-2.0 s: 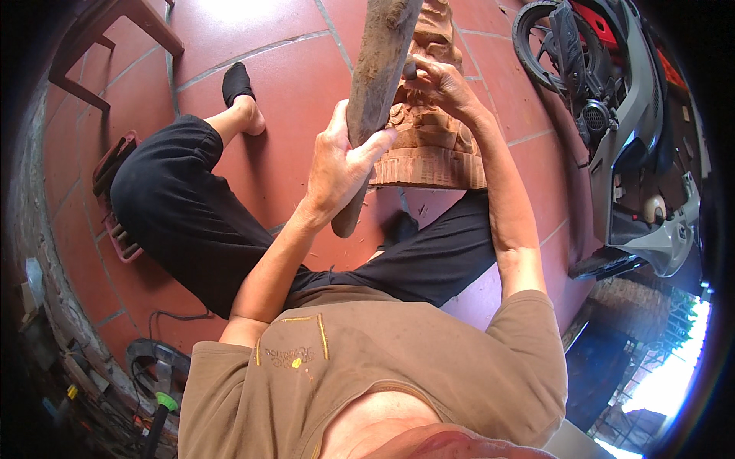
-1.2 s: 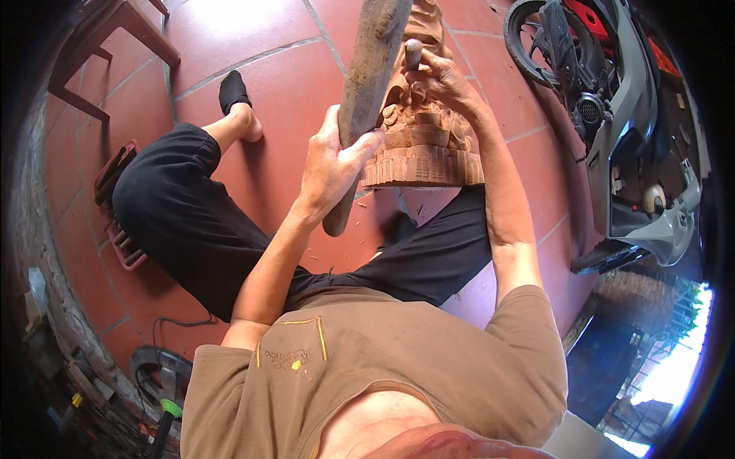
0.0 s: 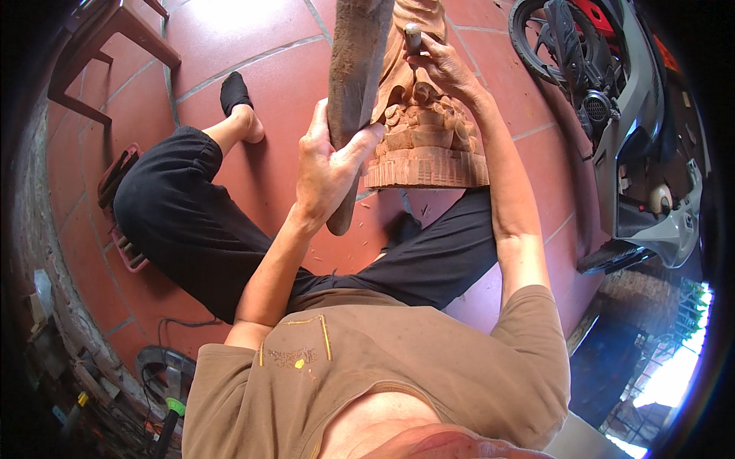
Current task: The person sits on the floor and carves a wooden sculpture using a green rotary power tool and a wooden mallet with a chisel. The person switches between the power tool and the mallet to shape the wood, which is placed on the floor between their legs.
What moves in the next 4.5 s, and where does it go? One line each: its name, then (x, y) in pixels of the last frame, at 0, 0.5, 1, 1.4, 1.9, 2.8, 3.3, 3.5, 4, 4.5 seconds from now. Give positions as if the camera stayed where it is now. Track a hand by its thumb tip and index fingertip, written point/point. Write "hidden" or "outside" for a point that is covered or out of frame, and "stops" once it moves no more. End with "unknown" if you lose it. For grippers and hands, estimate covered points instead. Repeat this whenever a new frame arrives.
long wooden mallet: (354, 86) (357, 89) (354, 88) (368, 88) (364, 75) (337, 28) (337, 40) (348, 36) (360, 27) (372, 41)
carving chisel: (413, 50) (407, 52) (425, 40) (418, 42) (416, 40) (428, 17) (429, 25) stops
left hand: (377, 128)/(360, 110) (376, 126)/(360, 115) (374, 127)/(359, 115) (385, 126)/(369, 118) (384, 115)/(367, 105) (396, 17)/(367, 9) (391, 30)/(362, 7) (400, 31)/outside (408, 29)/outside (409, 38)/(385, 8)
right hand: (408, 57)/(405, 44) (405, 62)/(400, 46) (419, 49)/(414, 36) (413, 50)/(410, 32) (411, 49)/(408, 32) (423, 24)/(420, 8) (425, 29)/(426, 15) (422, 29)/(424, 14) stops

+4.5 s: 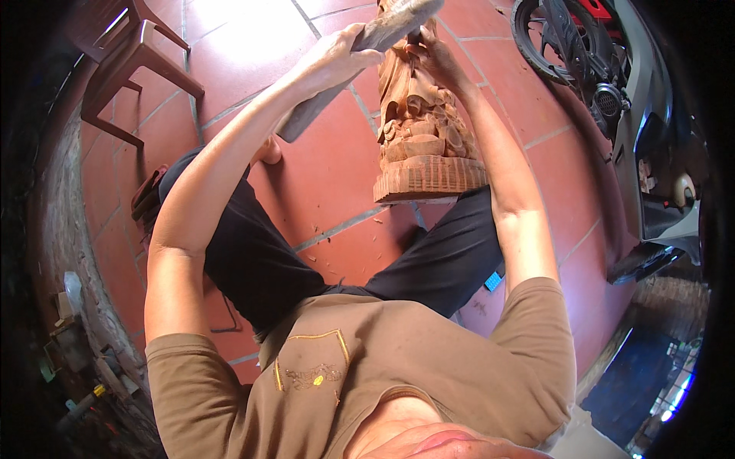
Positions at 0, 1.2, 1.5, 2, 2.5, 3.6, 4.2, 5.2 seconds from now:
long wooden mallet: (354, 62) (349, 65) (342, 60) (335, 66) (345, 82) (335, 68) (347, 80) (338, 89)
carving chisel: (415, 41) (413, 53) (412, 48) (417, 54) (413, 64) (471, 69) (466, 75) (466, 94)
left hand: (383, 54)/(364, 30) (382, 58)/(367, 25) (376, 56)/(360, 23) (370, 49)/(360, 6) (379, 72)/(365, 39) (378, 54)/(359, 55) (387, 71)/(373, 66) (389, 79)/(375, 60)
right hand: (407, 45)/(406, 29) (408, 53)/(407, 36) (408, 58)/(404, 41) (410, 62)/(409, 54) (406, 71)/(407, 57) (464, 69)/(467, 63) (458, 77)/(459, 70) (450, 91)/(462, 90)

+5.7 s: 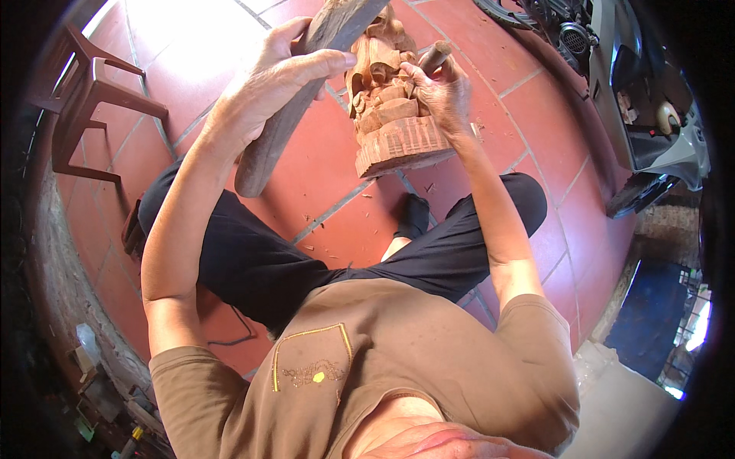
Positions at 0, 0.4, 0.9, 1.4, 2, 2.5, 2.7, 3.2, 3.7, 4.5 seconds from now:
long wooden mallet: (301, 78) (304, 76) (304, 79) (308, 75) (316, 76) (317, 73) (325, 75) (357, 49) (372, 47) (349, 58)
carving chisel: (425, 65) (453, 75) (440, 68) (439, 73) (441, 63) (450, 73) (439, 72) (431, 67) (420, 67) (427, 64)
left hand: (345, 57)/(325, 35) (352, 64)/(321, 32) (359, 67)/(337, 42) (362, 70)/(339, 43) (362, 76)/(342, 61) (357, 69)/(336, 50) (374, 74)/(354, 48) (420, 54)/(383, 4) (422, 63)/(390, 4) (385, 72)/(359, 12)
right hand: (407, 66)/(418, 64) (447, 66)/(452, 66) (424, 62)/(431, 65) (424, 68)/(429, 69) (432, 58)/(437, 57) (438, 64)/(441, 67) (420, 68)/(427, 71) (412, 67)/(417, 68) (403, 74)/(413, 68) (414, 69)/(420, 62)

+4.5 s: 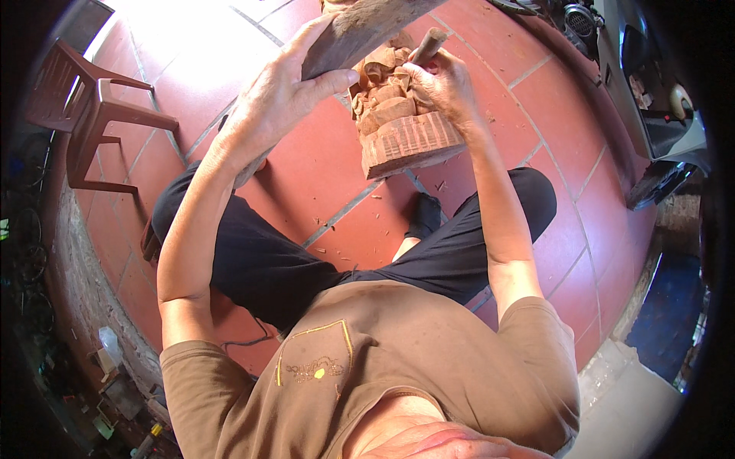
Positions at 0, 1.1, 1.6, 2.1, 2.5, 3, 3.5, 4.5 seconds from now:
long wooden mallet: (324, 67) (361, 81) (329, 55) (321, 59) (327, 61) (326, 58) (352, 70) (339, 62)
carving chisel: (419, 60) (429, 78) (430, 62) (444, 48) (431, 53) (425, 54) (422, 62) (434, 47)
left hand: (360, 76)/(331, 18) (382, 94)/(377, 39) (374, 54)/outside (367, 63)/outside (366, 71)/outside (370, 71)/(347, 1) (377, 85)/(361, 32) (371, 69)/(351, 17)
right hand: (406, 67)/(412, 58) (406, 77)/(413, 69) (414, 72)/(419, 67) (429, 52)/(432, 47) (416, 63)/(419, 57) (411, 64)/(417, 56) (408, 68)/(412, 60) (415, 54)/(421, 51)

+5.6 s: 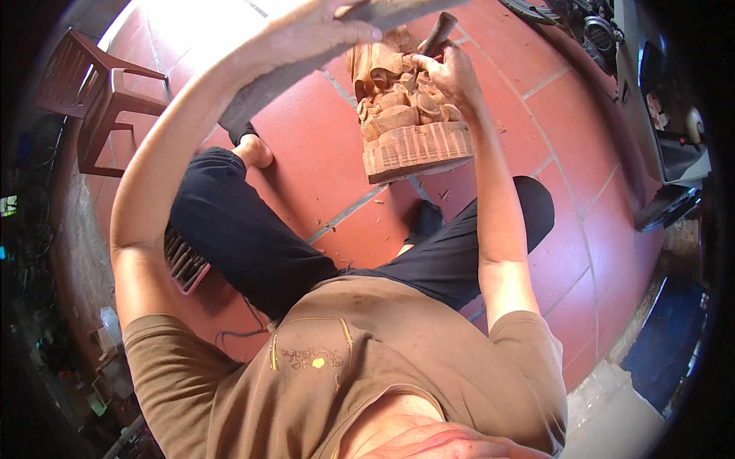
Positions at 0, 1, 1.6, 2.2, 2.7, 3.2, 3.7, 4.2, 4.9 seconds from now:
long wooden mallet: (327, 46) (313, 47) (301, 66) (311, 71) (342, 70) (351, 67) (331, 64) (341, 62) (342, 71)
carving chisel: (428, 48) (432, 45) (431, 49) (422, 54) (419, 58) (428, 55) (444, 55) (429, 58) (440, 60)
left hand: (378, 36)/outside (382, 15)/outside (353, 35)/(329, 2) (361, 47)/(339, 1) (377, 72)/(371, 10) (381, 75)/(376, 18) (372, 64)/(363, 3) (381, 71)/(376, 11) (377, 72)/(377, 19)
right hand: (411, 56)/(423, 53) (417, 50)/(423, 48) (416, 59)/(428, 56) (410, 65)/(419, 57) (406, 66)/(416, 57) (411, 64)/(420, 59) (430, 56)/(436, 57) (415, 68)/(419, 60) (425, 64)/(430, 64)

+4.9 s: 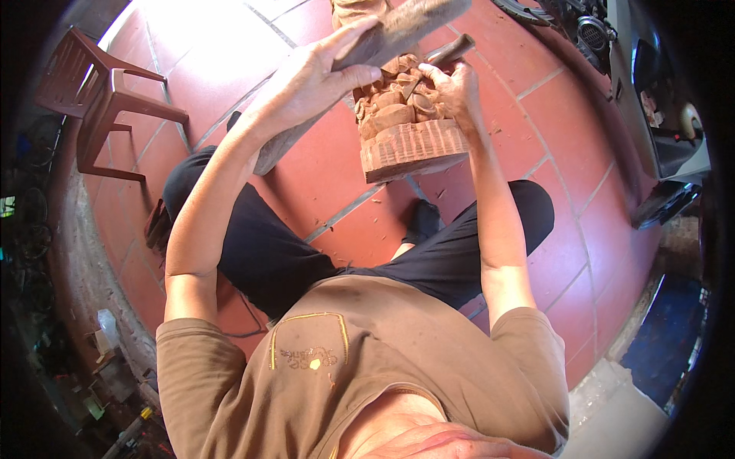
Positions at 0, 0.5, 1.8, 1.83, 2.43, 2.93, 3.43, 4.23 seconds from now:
long wooden mallet: (342, 69) (329, 63) (365, 74) (360, 76) (297, 96) (302, 109) (362, 104) (394, 163)
carving chisel: (436, 61) (435, 61) (435, 67) (438, 66) (459, 70) (457, 105) (449, 119) hidden
left hand: (376, 71)/(376, 20) (372, 56)/outside (393, 81)/(394, 25) (388, 83)/(389, 29) (334, 65)/(331, 62) (323, 121)/(321, 106) (372, 156)/(347, 97) (391, 187)/(384, 128)
right hand: (422, 64)/(427, 65) (420, 66)/(427, 66) (418, 71)/(424, 68) (419, 71)/(425, 69) (441, 71)/(448, 69) (437, 110)/(444, 100) (428, 120)/(434, 108) (426, 131)/(430, 108)

